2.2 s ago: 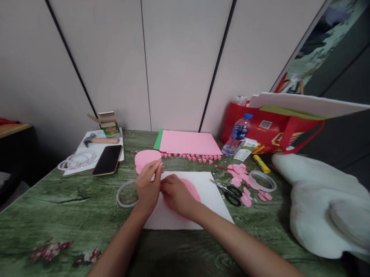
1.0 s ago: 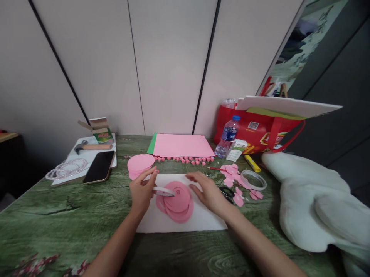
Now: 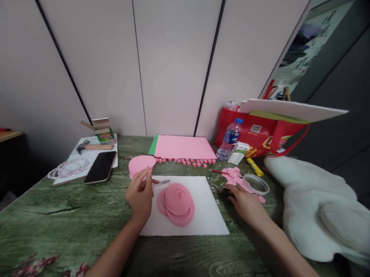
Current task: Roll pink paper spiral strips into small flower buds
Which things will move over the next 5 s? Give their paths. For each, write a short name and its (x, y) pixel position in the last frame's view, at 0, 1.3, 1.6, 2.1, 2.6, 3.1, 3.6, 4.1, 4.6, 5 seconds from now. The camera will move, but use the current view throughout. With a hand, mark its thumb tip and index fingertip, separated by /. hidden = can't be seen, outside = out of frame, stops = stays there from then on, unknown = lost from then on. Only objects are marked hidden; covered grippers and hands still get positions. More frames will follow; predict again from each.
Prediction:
black-handled scissors: (224, 192) (177, 201) (181, 203) (208, 193) (211, 185) stops
thin roll of tape: (160, 183) (163, 183) (164, 183) (160, 187) (163, 194) stops
small pink paper flower bud: (150, 170) (151, 170) (152, 171) (154, 172) (163, 176) (171, 180) stops
left hand: (152, 174)/(150, 168) (152, 176)/(150, 169) (153, 176)/(151, 169) (156, 178)/(157, 170) (165, 180)/(166, 174) (169, 180)/(169, 177) (173, 183)/(172, 178) (171, 182)/(170, 176) stops
right hand: (231, 196)/(225, 186) (168, 211)/(169, 200) (170, 211)/(173, 208) (210, 202)/(205, 189) (210, 186)/(208, 189) (201, 185)/(203, 190) (180, 183)/(177, 183) (181, 181)/(178, 181) (181, 181)/(176, 180) (181, 182)/(175, 179)

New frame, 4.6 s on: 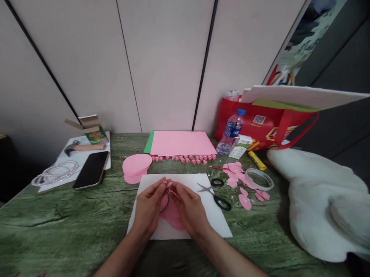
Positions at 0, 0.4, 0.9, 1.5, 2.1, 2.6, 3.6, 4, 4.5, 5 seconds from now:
small pink paper flower bud: (169, 182) (168, 182) (167, 182) (170, 183) (174, 186) (174, 187) stops
left hand: (167, 184)/(166, 178) (166, 184)/(165, 178) (165, 184)/(165, 178) (168, 186)/(168, 179) (173, 190)/(173, 184) (172, 191)/(177, 184) stops
right hand: (179, 184)/(173, 183) (178, 185)/(171, 182) (177, 194)/(169, 180) (178, 185)/(176, 182) (180, 187)/(179, 187) (180, 187)/(174, 186) (178, 190)/(172, 190) stops

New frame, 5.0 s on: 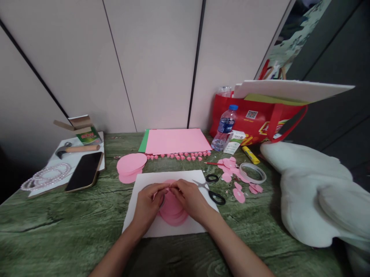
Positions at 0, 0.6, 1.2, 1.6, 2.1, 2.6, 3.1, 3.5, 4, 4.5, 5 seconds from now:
left hand: (167, 190)/(172, 184) (167, 191)/(173, 187) (167, 191)/(174, 188) (166, 190)/(174, 187) (163, 184)/(163, 179) (161, 183)/(163, 178) (165, 187)/(167, 182) (164, 186)/(164, 179) (163, 184)/(164, 179) (161, 183)/(162, 178) (165, 185)/(165, 179)
right hand: (173, 189)/(169, 190) (173, 189)/(170, 193) (175, 189)/(172, 195) (175, 190)/(172, 196) (203, 166)/(203, 169) (177, 183)/(172, 178) (176, 187)/(170, 186) (177, 186)/(173, 186) (174, 189)/(171, 186) (170, 194)/(166, 191) (174, 185)/(170, 187)

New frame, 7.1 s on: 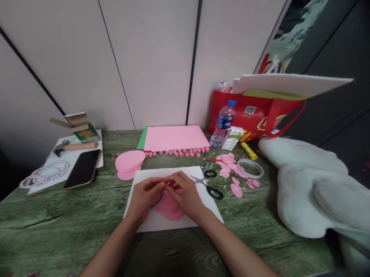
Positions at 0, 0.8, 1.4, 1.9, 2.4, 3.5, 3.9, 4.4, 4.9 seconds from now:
small pink paper flower bud: (166, 182) (163, 182) (166, 182) (165, 181) (168, 158) hidden hidden hidden hidden
pink paper spiral strip: (169, 198) (169, 198) (169, 198) (169, 198) (169, 198) (169, 198) (169, 192) (175, 175) (176, 178)
left hand: (166, 184)/(165, 180) (165, 185)/(164, 180) (167, 185)/(168, 180) (165, 184)/(168, 182) (150, 177)/(153, 173) (147, 184)/(150, 173) (142, 183)/(148, 171) (140, 183)/(148, 174) (151, 180)/(154, 172)
right hand: (168, 186)/(164, 182) (168, 186)/(164, 182) (171, 181)/(169, 180) (169, 184)/(165, 184) (170, 161)/(168, 161) (188, 179)/(185, 181) (178, 187)/(180, 182) (186, 175)/(185, 183) (186, 176)/(184, 179)

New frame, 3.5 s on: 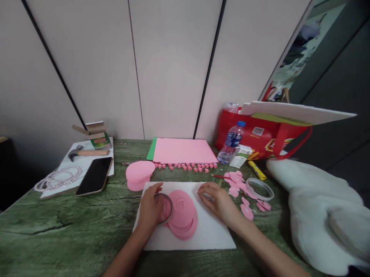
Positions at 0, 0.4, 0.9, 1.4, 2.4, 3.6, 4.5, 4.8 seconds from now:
pink paper spiral strip: (182, 207) (182, 206) (191, 190) (191, 193) (184, 196) (188, 220) (189, 228) (191, 230)
left hand: (159, 195)/(162, 184) (154, 194)/(160, 183) (152, 193)/(159, 185) (165, 192)/(167, 184) (174, 193)/(165, 174) (182, 199)/(184, 201) (185, 202)/(185, 208) (188, 205)/(187, 211)
right hand: (201, 195)/(197, 196) (190, 202)/(191, 197) (199, 190)/(197, 198) (200, 191)/(196, 194) (193, 203)/(185, 193) (193, 202)/(188, 201) (190, 209)/(186, 205) (189, 211)/(188, 208)

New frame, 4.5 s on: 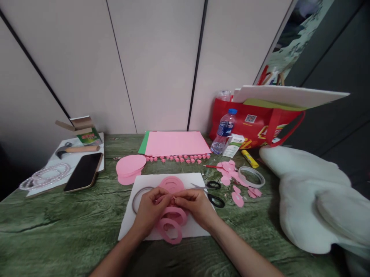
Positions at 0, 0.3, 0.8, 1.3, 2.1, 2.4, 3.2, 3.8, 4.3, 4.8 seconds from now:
left hand: (172, 195)/(172, 200) (175, 197)/(174, 203) (174, 195)/(173, 201) (174, 197)/(173, 201) (174, 196)/(173, 202) (174, 195)/(173, 201) (175, 195)/(173, 202) (176, 197)/(174, 203) (177, 197)/(178, 203) (177, 200)/(180, 206)
right hand: (176, 201)/(173, 197) (175, 203)/(175, 200) (177, 199)/(174, 198) (176, 199)/(174, 200) (177, 199)/(176, 194) (177, 200)/(177, 191) (179, 197)/(177, 189) (179, 198)/(180, 188) (178, 200)/(180, 190) (177, 202)/(179, 191)

